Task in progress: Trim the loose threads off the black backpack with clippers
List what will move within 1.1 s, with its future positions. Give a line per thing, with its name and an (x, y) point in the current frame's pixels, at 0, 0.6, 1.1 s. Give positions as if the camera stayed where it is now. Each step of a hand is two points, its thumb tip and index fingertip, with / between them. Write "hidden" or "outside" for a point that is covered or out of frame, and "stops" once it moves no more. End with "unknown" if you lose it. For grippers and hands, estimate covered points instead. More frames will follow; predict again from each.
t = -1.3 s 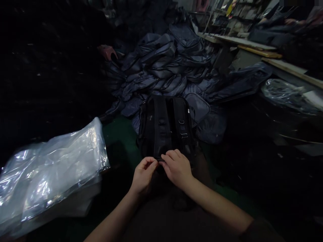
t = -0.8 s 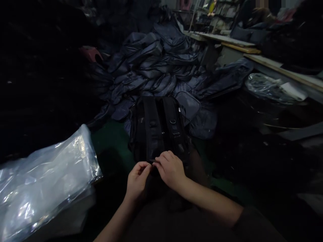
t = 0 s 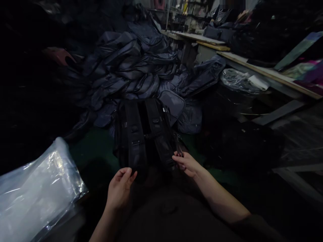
small thread clippers: (179, 151) (180, 155) (180, 159)
right hand: (173, 157)/(175, 156) (175, 165)/(178, 163) (172, 168)/(176, 165)

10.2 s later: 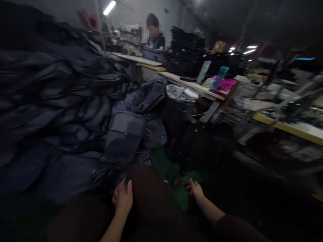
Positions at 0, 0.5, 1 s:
small thread clippers: (191, 183) (172, 176) (158, 198)
right hand: (190, 178)/(188, 183) (167, 176)/(162, 174) (153, 199)/(150, 199)

